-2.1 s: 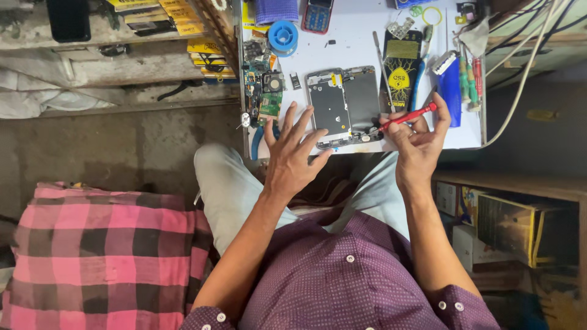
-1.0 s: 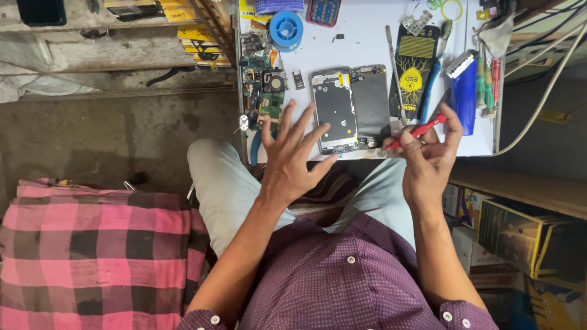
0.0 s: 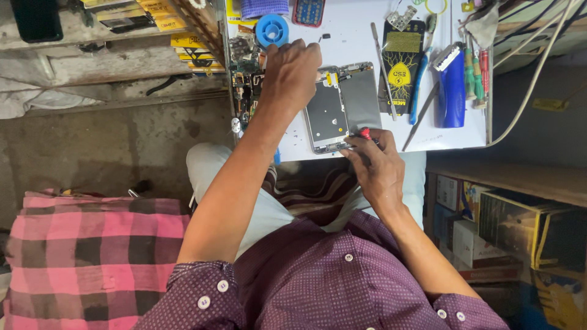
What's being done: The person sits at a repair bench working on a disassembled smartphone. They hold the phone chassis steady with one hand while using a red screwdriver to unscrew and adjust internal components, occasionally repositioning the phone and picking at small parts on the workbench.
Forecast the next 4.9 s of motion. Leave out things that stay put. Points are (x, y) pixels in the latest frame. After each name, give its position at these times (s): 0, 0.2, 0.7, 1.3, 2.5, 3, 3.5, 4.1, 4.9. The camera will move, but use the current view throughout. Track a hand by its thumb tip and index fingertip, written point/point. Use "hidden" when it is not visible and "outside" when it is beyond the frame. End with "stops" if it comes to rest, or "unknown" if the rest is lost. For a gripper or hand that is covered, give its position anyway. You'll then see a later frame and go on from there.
red screwdriver: (364, 134) (370, 122) (367, 173) (368, 173) (318, 208) (320, 199) (306, 165) (301, 168) (287, 169)
disassembled smartphone chassis: (338, 108) (337, 100) (334, 143) (334, 143) (283, 159) (283, 159) (283, 159) (277, 146) (273, 142)
left hand: (313, 66)/(313, 62) (317, 63)/(313, 58) (316, 119)/(311, 112) (316, 119)/(311, 114) (285, 262)/(286, 259) unknown
right hand: (345, 150)/(350, 137) (346, 144)/(354, 130) (341, 193)/(359, 187) (341, 191)/(359, 185) (305, 222)/(312, 215) (314, 196)/(315, 185) (301, 168)/(319, 144) (291, 172)/(310, 150) (278, 172)/(289, 152)

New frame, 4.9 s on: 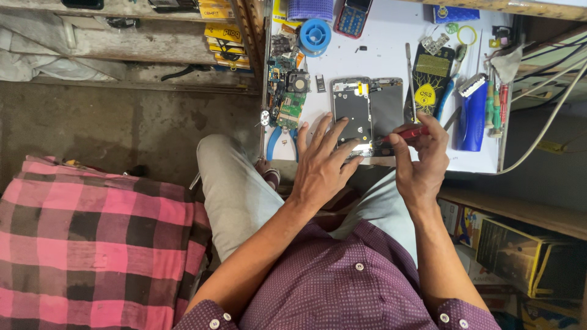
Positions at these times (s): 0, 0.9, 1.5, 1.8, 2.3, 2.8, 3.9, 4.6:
red screwdriver: (410, 133) (402, 149) (370, 148) (374, 147) (375, 144) (378, 143) (382, 141) (381, 139)
disassembled smartphone chassis: (361, 116) (362, 124) (353, 125) stops
left hand: (360, 159)/(355, 142) (360, 167)/(352, 148) (348, 170)/(342, 148) (343, 170)/(338, 140) (340, 170)/(333, 130) (342, 172)/(329, 119) stops
right hand: (393, 137)/(421, 114) (389, 149)/(412, 130) (372, 156)/(373, 140) (372, 150)/(376, 131) (371, 149)/(379, 128) (373, 148)/(385, 127) (373, 152)/(396, 124) (370, 149)/(397, 122)

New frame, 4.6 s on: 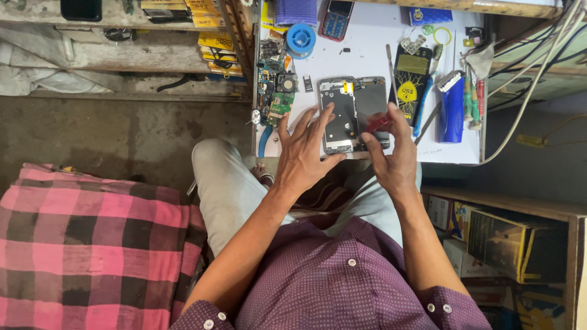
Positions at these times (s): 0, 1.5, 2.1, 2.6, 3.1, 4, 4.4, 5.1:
red screwdriver: (378, 124) (380, 118) (373, 105) (361, 100) (361, 96) (346, 108) (352, 113) (353, 115)
disassembled smartphone chassis: (349, 115) (330, 109) (326, 108) (325, 108) (326, 105) (330, 116) (331, 122) (330, 128)
left hand: (345, 158)/(328, 103) (291, 126)/(291, 122) (318, 145)/(303, 110) (318, 147)/(303, 112) (319, 145)/(304, 110) (325, 158)/(309, 122) (324, 164)/(309, 129) (322, 171)/(307, 132)
right hand: (368, 136)/(393, 105) (364, 125)/(403, 95) (360, 113)/(395, 85) (351, 108)/(378, 80) (350, 105)/(374, 77) (335, 112)/(342, 95) (347, 117)/(352, 96) (347, 124)/(355, 100)

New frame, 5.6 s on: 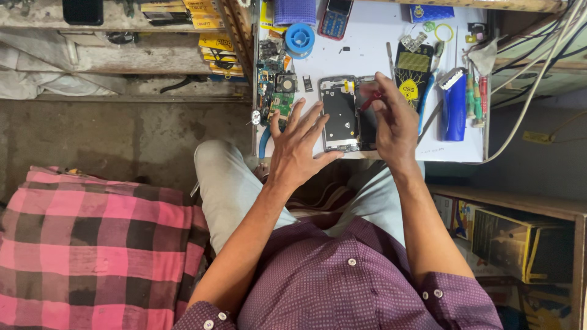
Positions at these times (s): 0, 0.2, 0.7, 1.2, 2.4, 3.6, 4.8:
red screwdriver: (371, 98) (371, 100) (371, 101) (375, 104) (378, 103) (372, 105) (385, 66)
disassembled smartphone chassis: (349, 113) (347, 114) (347, 116) (347, 119) (348, 120) (344, 110) (333, 107)
left hand: (341, 156)/(325, 117) (340, 157)/(324, 119) (341, 160)/(323, 121) (340, 162)/(323, 124) (340, 162)/(324, 124) (333, 133)/(331, 130) (331, 148)/(311, 107)
right hand: (370, 105)/(377, 80) (368, 108)/(376, 82) (367, 111)/(380, 82) (368, 116)/(382, 84) (366, 116)/(387, 84) (359, 115)/(395, 79) (365, 78)/(409, 48)

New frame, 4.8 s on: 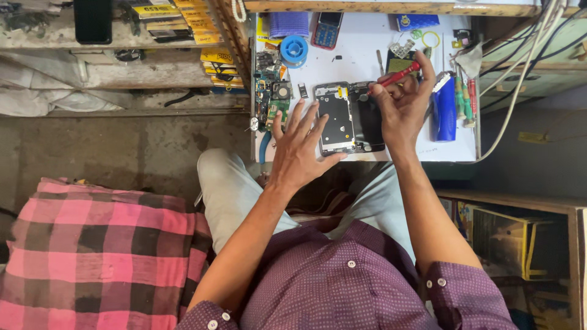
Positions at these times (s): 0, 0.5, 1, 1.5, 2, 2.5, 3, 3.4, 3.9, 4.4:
red screwdriver: (395, 76) (379, 72) (379, 68) (368, 68) (364, 73) (353, 81) (357, 82) (358, 86) (363, 86) (366, 89)
disassembled smartphone chassis: (345, 117) (343, 115) (343, 113) (343, 110) (341, 117) (337, 122) (338, 127) (340, 130) (344, 133) (347, 134)
left hand: (344, 157)/(323, 118) (342, 155)/(320, 115) (343, 154)/(320, 112) (344, 151)/(321, 110) (341, 157)/(318, 116) (336, 162)/(313, 121) (338, 166)/(315, 125) (341, 167)/(318, 126) (344, 171)/(322, 129) (347, 172)/(324, 131)
right hand: (375, 88)/(419, 58) (361, 84)/(399, 51) (361, 81)/(397, 48) (354, 82)/(374, 48) (351, 83)/(369, 57) (347, 90)/(354, 67) (351, 90)/(358, 65) (352, 95)/(360, 68) (356, 98)/(370, 67) (357, 103)/(373, 69)

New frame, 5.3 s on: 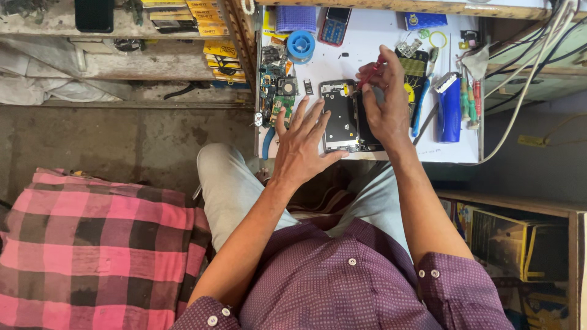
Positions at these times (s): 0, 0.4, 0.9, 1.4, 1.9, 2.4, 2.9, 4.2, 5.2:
red screwdriver: (372, 71) (372, 71) (370, 72) (388, 74) (365, 90) (360, 89) (361, 87) (374, 56) (353, 58)
disassembled smartphone chassis: (349, 116) (350, 116) (350, 117) (348, 113) (348, 113) (348, 113) (348, 113) (342, 103) (343, 100)
left hand: (346, 155)/(325, 114) (347, 155)/(325, 113) (348, 157)/(326, 114) (339, 139)/(327, 116) (331, 128)/(330, 123) (325, 131)/(321, 120) (304, 122)/(302, 118) (340, 145)/(321, 111) (341, 142)/(322, 109)
right hand: (363, 88)/(383, 50) (363, 87)/(385, 47) (359, 89)/(383, 52) (371, 88)/(410, 50) (352, 105)/(382, 64) (346, 104)/(377, 64) (347, 100)/(379, 62) (356, 69)/(392, 30) (347, 75)/(354, 42)

